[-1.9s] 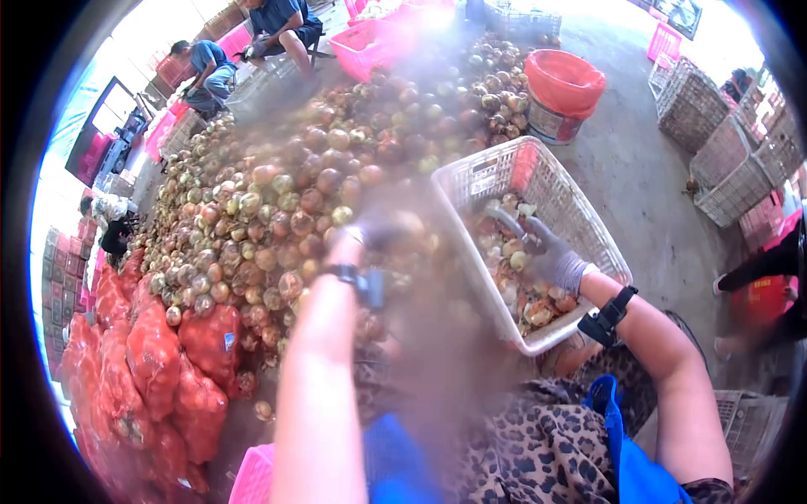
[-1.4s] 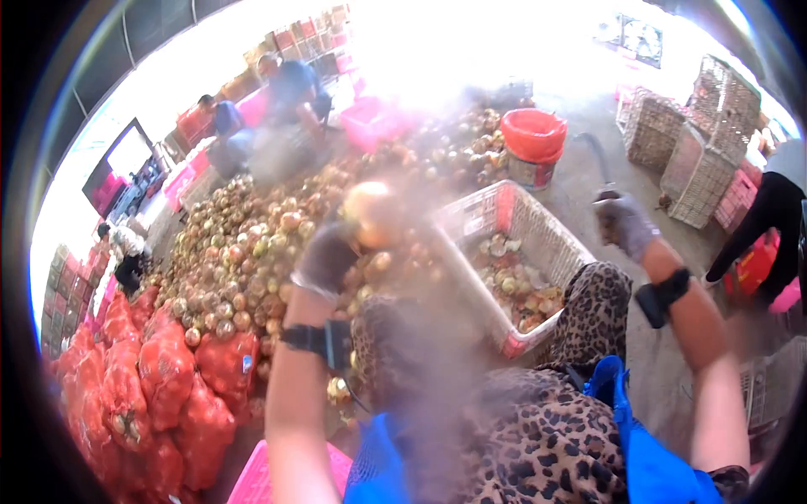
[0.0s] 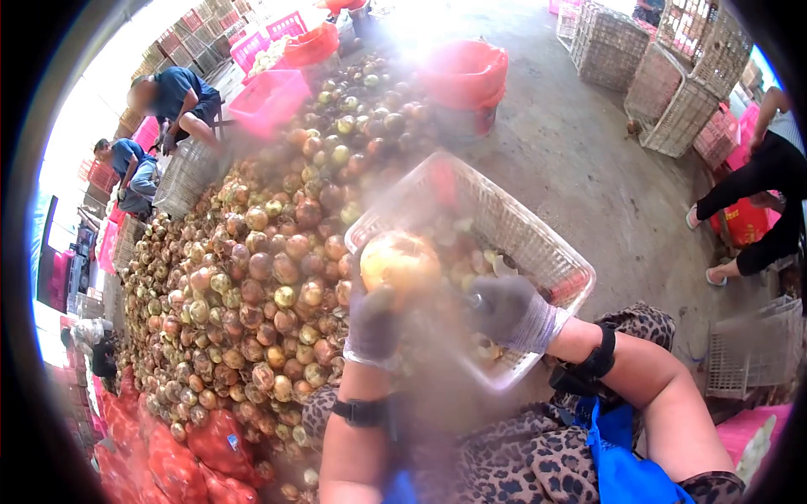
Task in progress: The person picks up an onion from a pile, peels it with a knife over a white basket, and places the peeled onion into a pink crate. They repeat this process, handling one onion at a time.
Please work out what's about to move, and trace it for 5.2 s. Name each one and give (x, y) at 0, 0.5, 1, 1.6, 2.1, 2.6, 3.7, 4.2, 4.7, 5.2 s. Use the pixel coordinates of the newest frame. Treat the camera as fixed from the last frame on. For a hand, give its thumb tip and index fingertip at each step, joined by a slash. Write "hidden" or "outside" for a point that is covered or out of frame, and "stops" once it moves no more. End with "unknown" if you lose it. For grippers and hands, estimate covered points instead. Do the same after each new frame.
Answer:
curved knife: (456, 297) (449, 300) (454, 297) (496, 235) (525, 189) (481, 263) hidden (505, 268) (478, 276) (441, 297)
large onion: (400, 265) (397, 287) (397, 285) (443, 293) (435, 295) (438, 264) (438, 295) (435, 289) (427, 277) (385, 262)
left hand: (391, 288)/(393, 237) (352, 295)/(397, 265) (389, 300)/(383, 256) (431, 303)/(442, 265) (424, 305)/(432, 265) (389, 265)/(433, 246) (422, 306)/(434, 277) (424, 311)/(427, 265) (446, 313)/(400, 244) (365, 286)/(387, 255)
right hand: (463, 311)/(474, 305) (458, 311)/(471, 303) (469, 315)/(465, 312) (470, 278)/(470, 270) (507, 260)/(505, 256) (472, 280)/(467, 264) (483, 299)/(477, 269) (523, 300)/(519, 283) (475, 298)/(465, 280) (456, 324)/(454, 295)

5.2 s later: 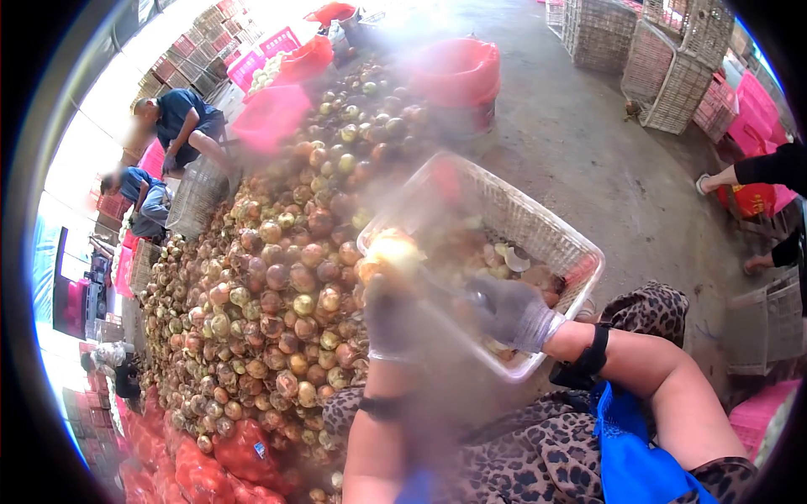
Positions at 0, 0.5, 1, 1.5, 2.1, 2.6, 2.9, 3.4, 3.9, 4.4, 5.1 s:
curved knife: (448, 287) (451, 282) (451, 256) hidden hidden hidden hidden hidden hidden hidden hidden
large onion: (392, 258) (408, 260) (430, 265) (441, 264) (456, 273) (443, 275) (446, 273) (452, 280) (466, 283) (448, 276) (446, 281)
left hand: (374, 281)/(395, 252) (392, 276)/(407, 255) (430, 280)/(427, 252) (418, 294)/(425, 269) (437, 268)/(454, 249) (449, 292)/(452, 247) (460, 291)/(441, 252) (464, 302)/(430, 253) (476, 308)/(445, 253) (453, 291)/(438, 249) (439, 294)/(435, 256)
right hand: (465, 312)/(460, 284) (452, 309)/(454, 292) (466, 295)/(454, 266) (473, 260)/(467, 242) (470, 253)/(473, 240) (484, 245)/(491, 207) (479, 295)/(462, 261) (488, 288)/(477, 258) (490, 247)/(479, 233) (488, 297)/(468, 262) (485, 285)/(476, 242)

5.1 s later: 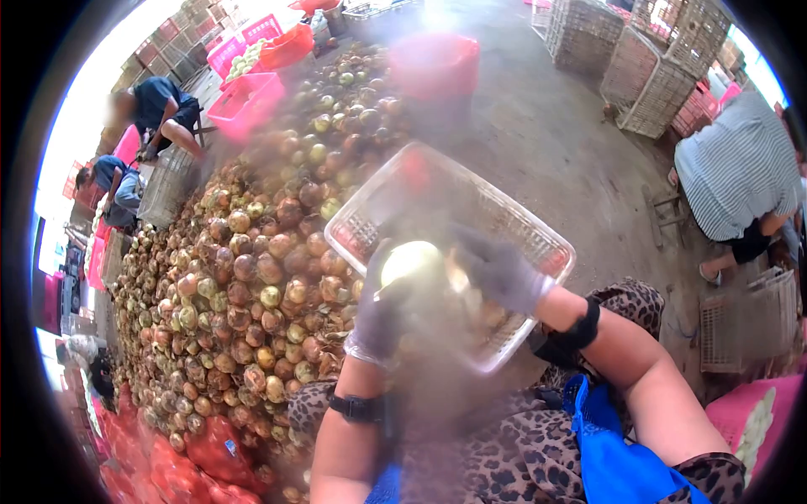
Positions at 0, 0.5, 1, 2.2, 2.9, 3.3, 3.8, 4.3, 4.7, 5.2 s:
large onion: (412, 270) (417, 272) (422, 280) (408, 259) (379, 252) (382, 251) (383, 250) (390, 251) (398, 256) (395, 265)
left hand: (405, 282)/(402, 244) (414, 285)/(403, 243) (439, 312)/(389, 237) (419, 288)/(426, 237) (374, 266)/(368, 231) (379, 267)/(373, 233) (376, 265)/(375, 233) (387, 269)/(376, 232) (389, 272)/(403, 244) (358, 278)/(396, 248)
right hand: (453, 275)/(444, 230) (448, 260)/(439, 232) (451, 266)/(436, 237) (545, 159)/(518, 158) (447, 271)/(443, 251) (444, 289)/(442, 276) (442, 286)/(441, 274) (449, 276)/(440, 264) (440, 278)/(428, 248) (454, 246)/(447, 226)

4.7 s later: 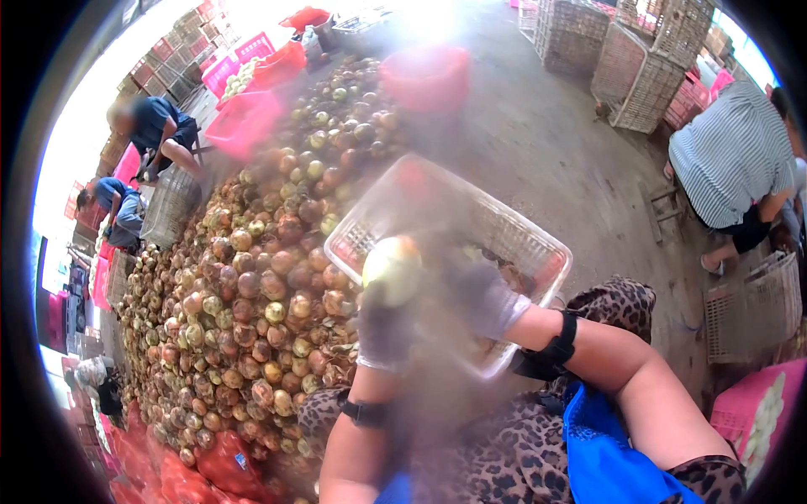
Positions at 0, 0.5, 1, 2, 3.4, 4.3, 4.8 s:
curved knife: hidden hidden (431, 237) hidden (404, 307) (482, 270) (455, 291)
large onion: (393, 268) (391, 277) (401, 278) (400, 290) outside outside hidden
left hand: (382, 284)/(396, 257) (353, 291)/(389, 260) (426, 320)/(342, 245) (410, 309)/(392, 260) outside (321, 465)/(320, 466) (294, 399)/(288, 401)
right hand: (433, 288)/(419, 260) (447, 255)/(440, 237) (434, 278)/(423, 267) (446, 298)/(437, 257) (438, 315)/(432, 309) (507, 298)/(496, 284) (475, 314)/(469, 298)

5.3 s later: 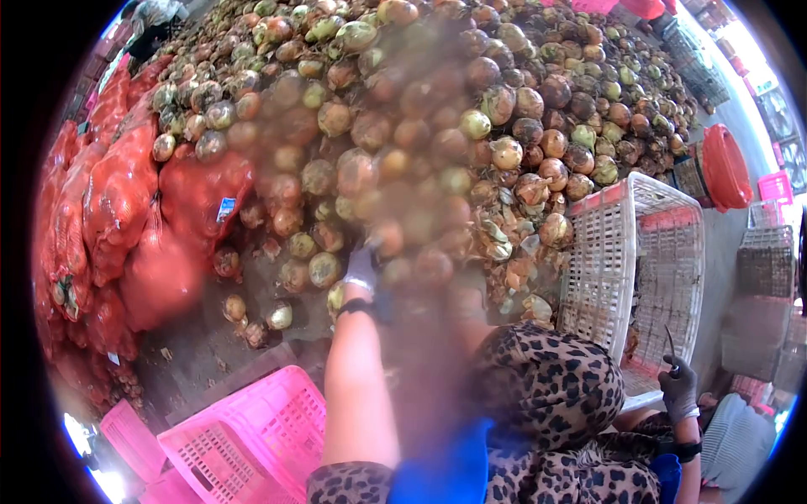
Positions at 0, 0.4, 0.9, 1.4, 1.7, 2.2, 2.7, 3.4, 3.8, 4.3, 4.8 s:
curved knife: (671, 349) (699, 331) (720, 353) (737, 372) (729, 361) (729, 359) (749, 359) (724, 348) (735, 360) hidden hidden
reddish onion: (385, 237) (504, 223) (767, 349) (762, 339) (752, 335) (725, 326) (738, 361) (734, 364) (743, 360) (742, 370) (742, 372)
left hand: (377, 239)/(378, 233) (492, 256)/(499, 219) (768, 374)/(766, 324) (761, 364)/(763, 312) (766, 338)/(752, 309) (738, 294)/(734, 312) (755, 360)/(736, 343) (739, 373)/(737, 339) (766, 339)/(742, 339) (750, 381)/(743, 345) (747, 391)/(741, 348)
right hand: (665, 377)/(667, 362) (678, 371)/(679, 350) (743, 381)/(753, 365) (731, 387)/(729, 387) (723, 379)/(721, 378) (724, 377)/(721, 373) (744, 371)/(743, 363) (716, 359)/(717, 353) (725, 376)/(726, 358) (719, 377)/(735, 359) (716, 375)/(731, 359)

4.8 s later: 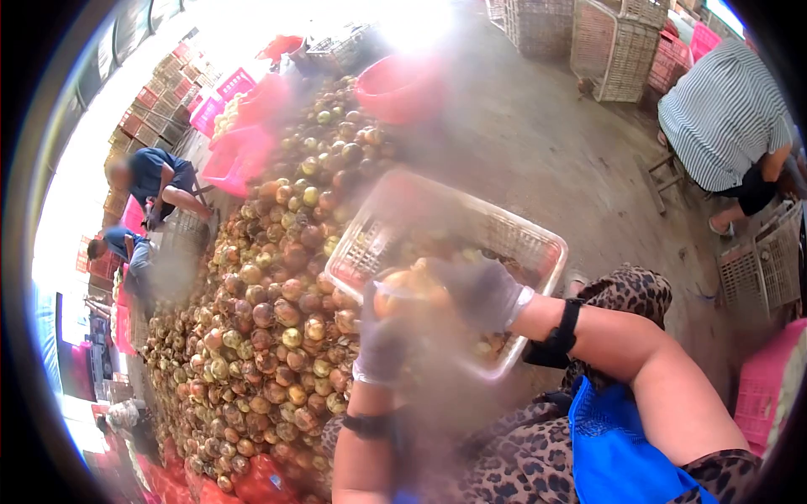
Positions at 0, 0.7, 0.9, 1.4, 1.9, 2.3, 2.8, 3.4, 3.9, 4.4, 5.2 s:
curved knife: hidden (416, 301) (407, 300) (414, 288) (431, 199) (457, 192) (419, 260) (462, 199) (425, 266) (432, 278) hidden
reddish onion: (409, 295) (350, 279) (337, 275) (359, 272) (390, 279) (404, 290) (405, 292) (407, 290) (392, 293) (406, 300) (369, 288)
left hand: (406, 314)/(404, 272) (355, 295)/(328, 264) (328, 296)/(338, 270) (348, 293)/(352, 278) (354, 292)/(397, 262) (376, 305)/(388, 270) (407, 307)/(381, 270) (369, 299)/(385, 270) (408, 307)/(384, 263) (430, 319)/(389, 268) (340, 298)/(371, 267)
right hand: (439, 302)/(437, 268) (428, 319)/(423, 312) (421, 317)/(418, 305) (416, 307)/(415, 299) (423, 258)/(420, 262) (430, 239)/(433, 250) (430, 301)/(423, 275) (437, 278)/(437, 264) (425, 301)/(421, 267) (434, 302)/(423, 275) (431, 273)/(425, 257)

